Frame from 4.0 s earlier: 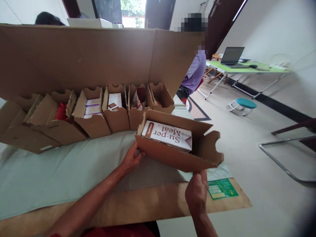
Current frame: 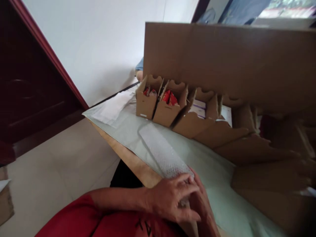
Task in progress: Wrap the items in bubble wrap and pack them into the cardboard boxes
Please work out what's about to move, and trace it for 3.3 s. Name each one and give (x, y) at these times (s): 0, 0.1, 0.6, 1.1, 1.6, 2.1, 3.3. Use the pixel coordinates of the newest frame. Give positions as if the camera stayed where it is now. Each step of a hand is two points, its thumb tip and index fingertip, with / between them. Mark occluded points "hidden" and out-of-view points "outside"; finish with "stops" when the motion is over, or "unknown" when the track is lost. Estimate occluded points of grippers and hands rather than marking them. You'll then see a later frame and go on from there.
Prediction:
clear bubble wrap sheet: (167, 157) (171, 162) (195, 171) (195, 171) (186, 171) (179, 172) (195, 169)
left hand: (202, 221)/(204, 191) (182, 194)/(188, 184) (147, 151)/(148, 144) (137, 159)/(137, 149) (136, 158)/(136, 147) (135, 158)/(136, 147) (176, 160)/(180, 156)
right hand: (189, 174)/(185, 165) (191, 176)/(191, 167) (238, 197)/(243, 189) (196, 186)/(192, 179) (196, 176)/(192, 175) (196, 176)/(191, 174) (215, 152)/(209, 149)

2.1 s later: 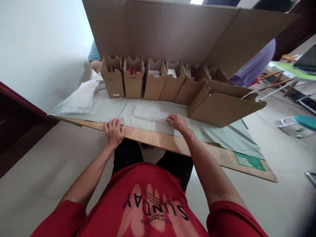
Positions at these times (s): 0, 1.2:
clear bubble wrap sheet: (157, 117) (165, 108)
left hand: (124, 125)/(121, 119) (154, 114)/(155, 111)
right hand: (169, 119)/(166, 120) (173, 97)/(171, 98)

